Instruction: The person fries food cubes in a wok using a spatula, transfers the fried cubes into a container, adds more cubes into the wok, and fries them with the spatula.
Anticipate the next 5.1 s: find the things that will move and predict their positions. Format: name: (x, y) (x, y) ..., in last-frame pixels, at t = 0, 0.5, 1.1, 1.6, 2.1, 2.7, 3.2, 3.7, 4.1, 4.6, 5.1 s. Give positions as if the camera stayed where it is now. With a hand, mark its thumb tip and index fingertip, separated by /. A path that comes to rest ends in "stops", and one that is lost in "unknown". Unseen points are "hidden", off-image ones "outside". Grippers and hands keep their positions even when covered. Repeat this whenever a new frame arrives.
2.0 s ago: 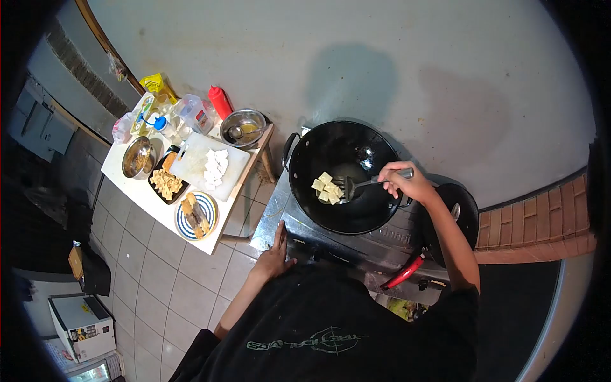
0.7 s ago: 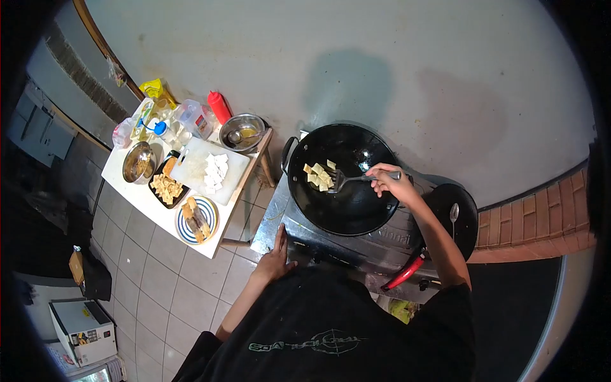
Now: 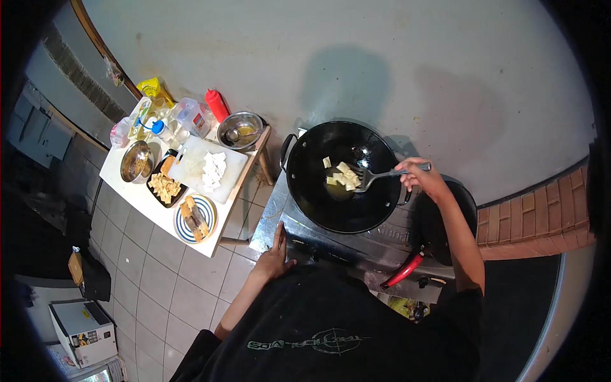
metal slotted spatula: (384, 175) (371, 180) (358, 173) (380, 188) (370, 187) (358, 223) (356, 228) (350, 232) (347, 235) (353, 231) (352, 233)
batch of golden fried cubes: (344, 176) (337, 179) (319, 165) (342, 187) (329, 181) (323, 195) (327, 200) (324, 202) (322, 203) (332, 205) (331, 205)
left hand: (295, 260)/(282, 228) (294, 259)/(281, 228) (294, 259)/(281, 229) (295, 260)/(282, 229) (294, 260)/(282, 228) (289, 253)/(279, 220) (284, 245)/(277, 218) (270, 231)/(269, 226) (261, 234)/(271, 234) (283, 225)/(278, 222) (283, 223)/(271, 223)
right hand: (404, 161)/(398, 168) (386, 170)/(379, 175) (379, 167)/(370, 170) (398, 177)/(391, 182) (389, 182)/(381, 185) (370, 233)/(364, 231) (365, 243)/(361, 241) (357, 251)/(354, 245) (351, 255)/(349, 248) (358, 253)/(357, 246) (355, 258)/(355, 251)

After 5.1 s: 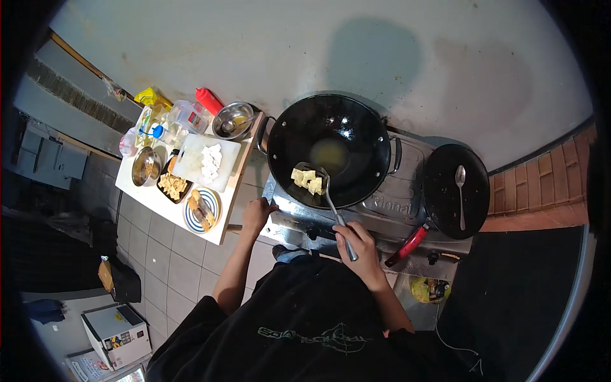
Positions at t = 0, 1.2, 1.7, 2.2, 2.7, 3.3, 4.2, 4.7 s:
left hand: (277, 204)/(267, 205) (279, 205)/(268, 204) (279, 205)/(268, 205) (278, 205)/(267, 205) (279, 206)/(266, 206) (279, 205)/(267, 209) (260, 237)/(266, 236) (253, 239)/(255, 239)

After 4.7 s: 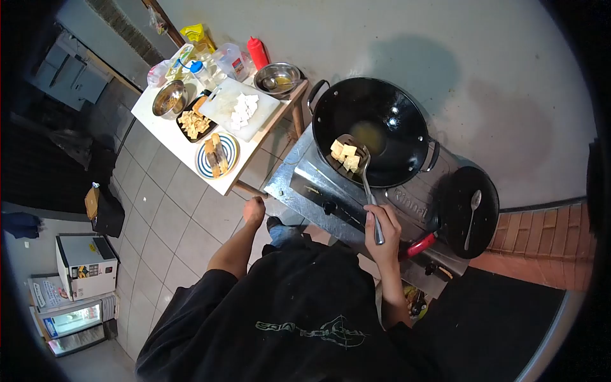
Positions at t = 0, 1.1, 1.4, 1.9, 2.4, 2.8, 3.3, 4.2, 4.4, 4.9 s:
metal slotted spatula: (368, 190) (369, 191) (369, 190) (370, 186) (373, 181) (371, 177) (373, 168) (350, 142) (308, 134) (210, 130)
batch of golden fried cubes: (345, 156) (346, 157) (345, 157) (345, 158) (343, 157) (342, 156) (342, 153) (321, 135) (292, 131) (219, 133)
left hand: (261, 200)/(262, 200) (273, 142)/(274, 143) (289, 135)/(285, 138) (286, 137)/(283, 142) (287, 136)/(285, 142) (287, 137)/(285, 142) (287, 147)/(286, 148) (231, 207)/(241, 208) (213, 211)/(224, 212) (162, 203)/(169, 204)
right hand: (372, 212)/(370, 206) (375, 212)/(373, 206) (374, 211)/(372, 205) (376, 208)/(373, 202) (382, 200)/(377, 196) (384, 196)/(379, 193) (391, 175)/(382, 176) (390, 138)/(378, 145) (345, 127)/(333, 134) (227, 119)/(223, 125)

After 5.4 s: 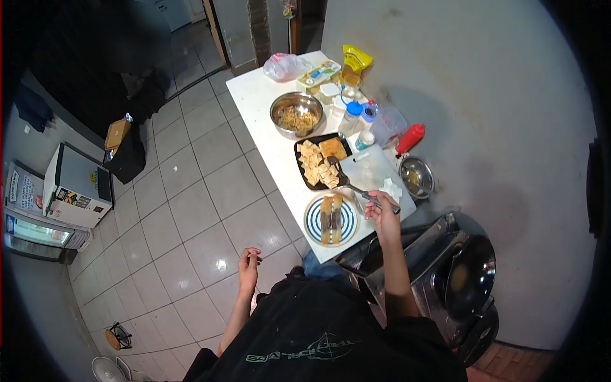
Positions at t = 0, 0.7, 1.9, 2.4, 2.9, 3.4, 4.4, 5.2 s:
metal slotted spatula: (358, 191) (327, 158) (451, 265) (467, 304) (452, 310) stops
batch of golden fried cubes: (327, 175) (315, 169) stops
left hand: (254, 248)/(259, 250) (259, 188)/(261, 193) (300, 172)/(300, 178) (327, 229)/(326, 234) (341, 256)/(338, 259) (348, 258)/(345, 261) (330, 206)/(329, 208) (334, 190)/(334, 194)
right hand: (380, 192)/(371, 192) (329, 160)/(331, 157) (452, 287)/(448, 280) (466, 317)/(471, 314) (444, 333)/(453, 322) (447, 337)/(453, 327) (386, 205)/(395, 199) (388, 211)/(393, 205)

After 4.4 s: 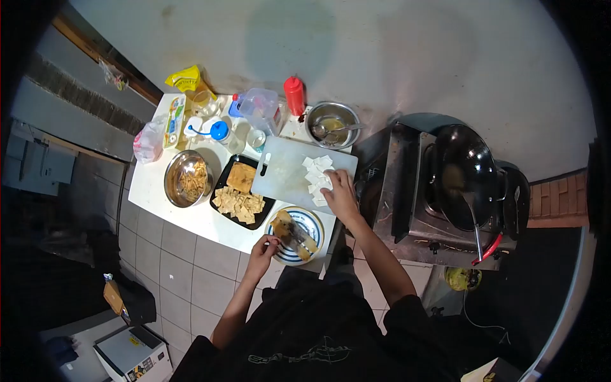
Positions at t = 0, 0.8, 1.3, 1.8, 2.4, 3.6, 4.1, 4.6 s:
small bunch of white food cubes: (321, 199) (324, 197) (344, 196) (440, 212) (470, 175) (456, 224) (453, 177) (453, 177)
left hand: (276, 239)/(278, 240) (267, 222)/(270, 224) (327, 201)/(331, 198) (410, 222)/(407, 223) (411, 236)/(409, 238) (454, 235)/(452, 231) (395, 242)/(394, 241) (326, 207)/(305, 195)
right hand: (324, 188)/(326, 175) (330, 189)/(331, 179) (347, 193)/(344, 186) (454, 214)/(452, 210) (469, 169)/(464, 164) (475, 224)/(476, 222) (483, 155)/(483, 153) (471, 239)/(468, 239)

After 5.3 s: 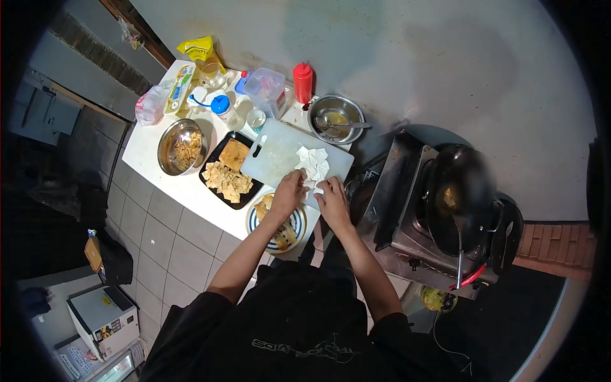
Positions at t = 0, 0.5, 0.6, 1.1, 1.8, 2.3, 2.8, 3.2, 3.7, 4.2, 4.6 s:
handful of white food cubes: (311, 182) (303, 183) (301, 181) (292, 181) (287, 201) (318, 184) (321, 185) (325, 204) (365, 221) (422, 246) (421, 244)
left hand: (307, 188)/(302, 177) (299, 183)/(296, 178) (297, 179)/(293, 175) (293, 178)/(289, 178) (286, 198)/(283, 196) (311, 175)/(315, 174) (320, 182)/(320, 177) (324, 202)/(321, 194) (364, 219)/(364, 213) (422, 243)/(422, 236) (421, 240)/(419, 235)
right hand: (318, 194)/(320, 184) (319, 192)/(323, 185) (320, 190)/(323, 184) (317, 175)/(322, 165) (324, 172)/(325, 171) (322, 176)/(324, 173) (329, 184)/(329, 175) (445, 211)/(445, 208) (483, 200)/(485, 194) (431, 244)/(434, 239) (432, 243)/(432, 241)

